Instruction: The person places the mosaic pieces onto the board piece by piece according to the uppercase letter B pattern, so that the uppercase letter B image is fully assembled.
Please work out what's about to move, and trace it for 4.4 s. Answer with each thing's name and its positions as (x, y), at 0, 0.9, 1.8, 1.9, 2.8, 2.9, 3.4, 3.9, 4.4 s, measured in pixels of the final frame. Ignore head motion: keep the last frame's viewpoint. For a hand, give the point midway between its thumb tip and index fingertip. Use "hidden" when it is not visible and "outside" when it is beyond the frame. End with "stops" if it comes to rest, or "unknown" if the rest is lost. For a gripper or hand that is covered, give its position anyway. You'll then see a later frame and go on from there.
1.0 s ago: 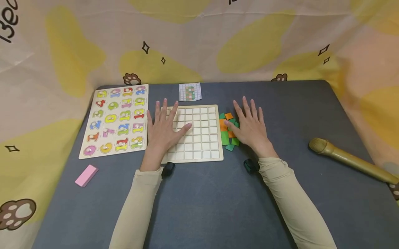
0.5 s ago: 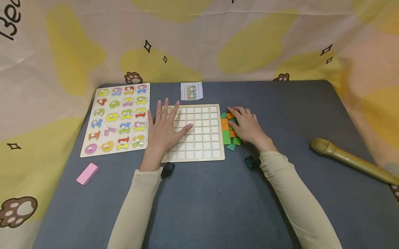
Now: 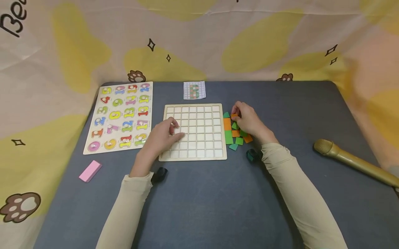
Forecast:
orange square tile: (235, 116) (190, 116) (184, 115) stops
light green square tile: (235, 126) (235, 126) (235, 126) (235, 126) (235, 125) (235, 125) (231, 119) (207, 118) (194, 114)
right hand: (230, 116) (188, 114) (184, 114) (186, 115) (232, 124) (233, 125) (228, 120) (205, 116) (192, 113)

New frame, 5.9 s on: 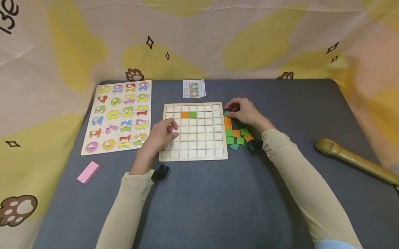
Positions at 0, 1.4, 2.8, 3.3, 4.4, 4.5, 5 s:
dark green quarter-circle tile: (226, 113) (207, 114) (200, 115) stops
right hand: (223, 111) (206, 114) (205, 113) (227, 116) (229, 135) stops

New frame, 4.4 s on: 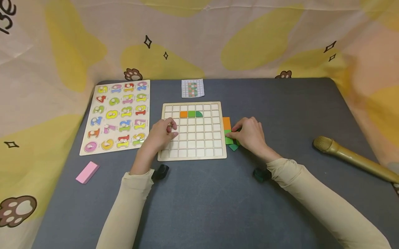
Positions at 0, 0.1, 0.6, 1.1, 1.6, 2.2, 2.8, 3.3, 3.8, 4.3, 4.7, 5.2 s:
light green square tile: (228, 133) (228, 134) (228, 132) (228, 132) (213, 125) (186, 117) (183, 121) stops
orange square tile: (226, 120) (226, 120) (226, 120) (226, 120) (226, 120) (226, 120) (226, 120) (226, 119) (226, 118) (226, 118) (221, 112) (204, 122)
right hand: (228, 134) (228, 134) (228, 131) (226, 131) (211, 124) (185, 116) (182, 119) (203, 114) (219, 114) (224, 119) (219, 113) (202, 120)

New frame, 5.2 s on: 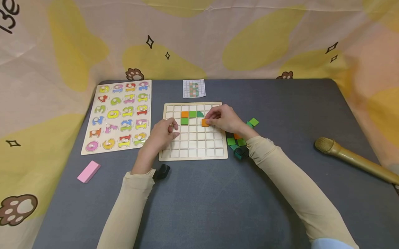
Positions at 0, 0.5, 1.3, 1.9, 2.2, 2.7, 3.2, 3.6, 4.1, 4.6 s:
orange square tile: (228, 126) (228, 126) (228, 126) (229, 127) (225, 123) (205, 123) (189, 129) (187, 129) (184, 128) (184, 129)
right hand: (204, 120) (199, 118) (213, 121) (227, 127) (224, 124) (203, 125) (188, 130) (185, 130) stops

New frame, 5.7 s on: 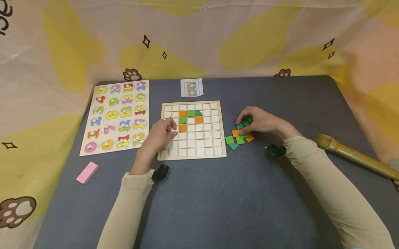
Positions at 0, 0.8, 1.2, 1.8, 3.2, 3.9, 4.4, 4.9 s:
light green square tile: (244, 134) (236, 121) (209, 125) (191, 126) stops
dark green quarter-circle tile: (239, 127) (239, 127) (239, 127) (239, 127) (240, 125) (229, 119) (204, 126) (198, 127)
right hand: (235, 129) (232, 124) (207, 125) (189, 125) (235, 124) (223, 121) (204, 124) (198, 125)

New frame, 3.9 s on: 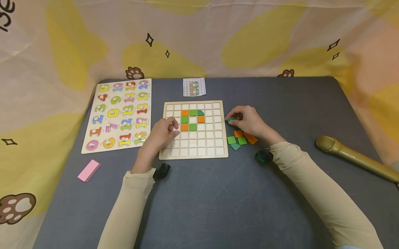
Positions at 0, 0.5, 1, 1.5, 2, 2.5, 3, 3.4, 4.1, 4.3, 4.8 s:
dark green quarter-circle tile: (232, 119) (207, 125) (200, 126) (200, 126) (200, 126) (200, 126) (200, 126) (200, 126) (200, 126) (200, 126) hidden
light green square tile: (254, 120) (254, 120) (254, 120) (254, 120) (254, 120) (253, 119) (256, 130) (255, 131) (217, 125) (203, 128) (187, 134)
right hand: (225, 121) (206, 123) (200, 125) (200, 125) (216, 119) (242, 122) (248, 131) (250, 128) (215, 125) (202, 127) (186, 132)

